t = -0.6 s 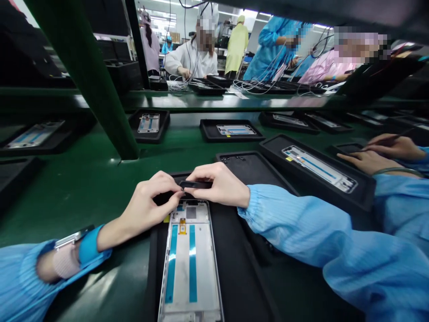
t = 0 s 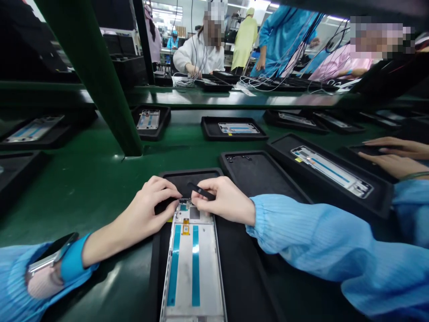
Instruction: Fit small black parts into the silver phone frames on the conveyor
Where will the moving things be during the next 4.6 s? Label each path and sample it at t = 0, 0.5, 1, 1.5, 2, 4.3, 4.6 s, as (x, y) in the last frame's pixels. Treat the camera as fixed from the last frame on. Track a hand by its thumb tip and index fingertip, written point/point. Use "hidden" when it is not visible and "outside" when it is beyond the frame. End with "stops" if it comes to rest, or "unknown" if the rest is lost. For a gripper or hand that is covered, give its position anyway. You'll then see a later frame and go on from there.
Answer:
black tweezers: (201, 191) (198, 194) (192, 206) (191, 187) (197, 179) hidden hidden
black tray with silver phone frame: (201, 253) (201, 253) (201, 253) (201, 253) (201, 253) hidden (201, 224)
black tray with silver phone frame: (234, 129) (234, 129) (234, 129) (234, 129) (234, 129) (200, 129) (198, 128)
left hand: (177, 200)/(182, 199) (177, 203)/(180, 208) (176, 206)/(186, 204) (182, 206)/(185, 212) (185, 213)/(180, 217) unknown
right hand: (196, 202)/(195, 205) (194, 201)/(194, 205) (192, 208)/(192, 206) (194, 202)/(193, 204) (189, 192)/(192, 198) (216, 141)/(215, 132) (214, 140)/(212, 135)

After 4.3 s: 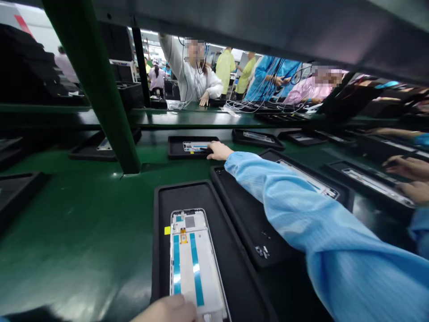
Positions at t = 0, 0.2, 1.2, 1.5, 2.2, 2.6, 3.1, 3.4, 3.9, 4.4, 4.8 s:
black tweezers: hidden hidden (236, 222) (222, 260) (249, 204) (242, 166) (220, 167) (219, 170) (185, 184) (182, 204) (184, 190)
black tray with silver phone frame: hidden (197, 232) (176, 144) stops
black tray with silver phone frame: (194, 147) (192, 146) (168, 212) (153, 252) (132, 279) (191, 258) (201, 263) stops
right hand: (208, 156)/(208, 149) (207, 155)/(205, 151) (243, 199)/(228, 204) (221, 233)/(211, 234) (237, 203)/(239, 208) (238, 170)/(238, 171) (221, 173)/(220, 174) (225, 173)/(222, 173) (169, 195)/(168, 195) (176, 204)/(170, 200) (174, 200)/(174, 202)

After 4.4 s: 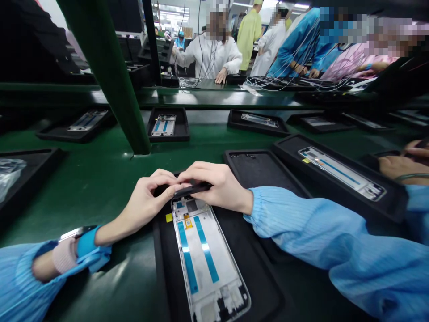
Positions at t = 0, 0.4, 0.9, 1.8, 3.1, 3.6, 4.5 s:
black tweezers: (192, 189) (194, 175) (194, 174) (188, 189) (185, 196) (185, 191) (213, 157)
left hand: (181, 188)/(182, 191) (178, 189)/(180, 190) (179, 187)/(181, 188) (170, 203)/(175, 196) (169, 202)/(176, 197) (170, 201)/(180, 203) (165, 197)/(174, 205)
right hand: (185, 188)/(179, 184) (183, 184)/(183, 186) (186, 186)/(186, 189) (190, 195)/(187, 196) (189, 199)/(185, 198) (187, 197)/(185, 198) (196, 151)/(196, 179)

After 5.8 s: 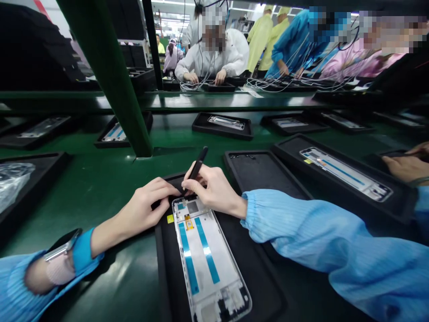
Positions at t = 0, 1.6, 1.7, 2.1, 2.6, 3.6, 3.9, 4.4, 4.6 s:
black tweezers: (195, 170) hidden hidden hidden (258, 240) (241, 149) (241, 151) (247, 145) (211, 165)
black tray with silver phone frame: (214, 250) hidden (213, 203) (192, 130) (186, 116) stops
black tray with silver phone frame: (223, 125) (211, 121) (209, 122) (204, 95) (162, 229) (216, 233) (216, 235) (220, 244) (220, 245)
right hand: (182, 182)/(184, 185) (222, 135)/(224, 130) (223, 134)/(224, 128) (236, 105)/(235, 100) (257, 202)/(241, 207) (239, 152)/(235, 152) (239, 154)/(237, 153) (240, 153)/(238, 154) (214, 168)/(212, 169)

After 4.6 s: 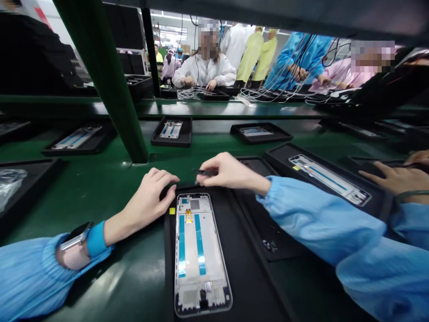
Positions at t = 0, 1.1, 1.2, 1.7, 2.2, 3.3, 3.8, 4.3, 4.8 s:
black tweezers: (206, 172) (200, 177) (201, 179) (199, 187) (196, 191) (192, 182) (197, 176) (206, 171) (203, 173)
left hand: (176, 186)/(180, 185) (185, 188)/(189, 190) (183, 192)/(188, 190) (181, 197)/(181, 201) (180, 198)/(182, 201) (182, 202)/(185, 206) (176, 198)/(187, 203) (174, 193)/(185, 203) (174, 193)/(184, 203)
right hand: (209, 175)/(207, 176) (194, 185)/(193, 187) (197, 187)/(195, 190) (195, 195)/(193, 197) (194, 196)/(192, 197) (195, 196)/(193, 197) (188, 186)/(190, 190) (187, 181)/(194, 181) (186, 185)/(195, 184)

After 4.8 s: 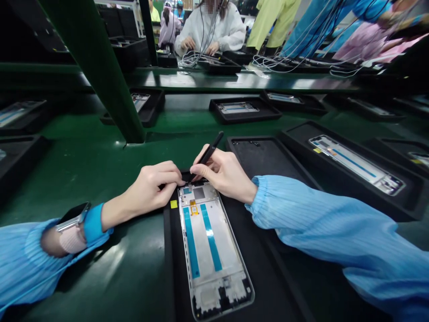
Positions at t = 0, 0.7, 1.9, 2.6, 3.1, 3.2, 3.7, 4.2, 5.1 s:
black tweezers: (207, 155) (205, 154) hidden hidden (303, 191) (292, 132) (272, 131) (264, 133) (275, 127)
black tray with silver phone frame: (221, 246) (221, 246) hidden hidden (193, 94) stops
black tray with silver phone frame: (243, 109) (243, 109) (230, 106) (213, 111) (198, 234) (213, 236) (228, 237) (229, 240) (227, 235)
right hand: (186, 169)/(197, 167) (188, 166)/(196, 170) (207, 113)/(212, 109) (238, 163)/(241, 159) (272, 198)/(269, 198) (273, 145)/(269, 149) (266, 137)/(262, 140) (258, 140)/(263, 143) (266, 136)/(266, 139)

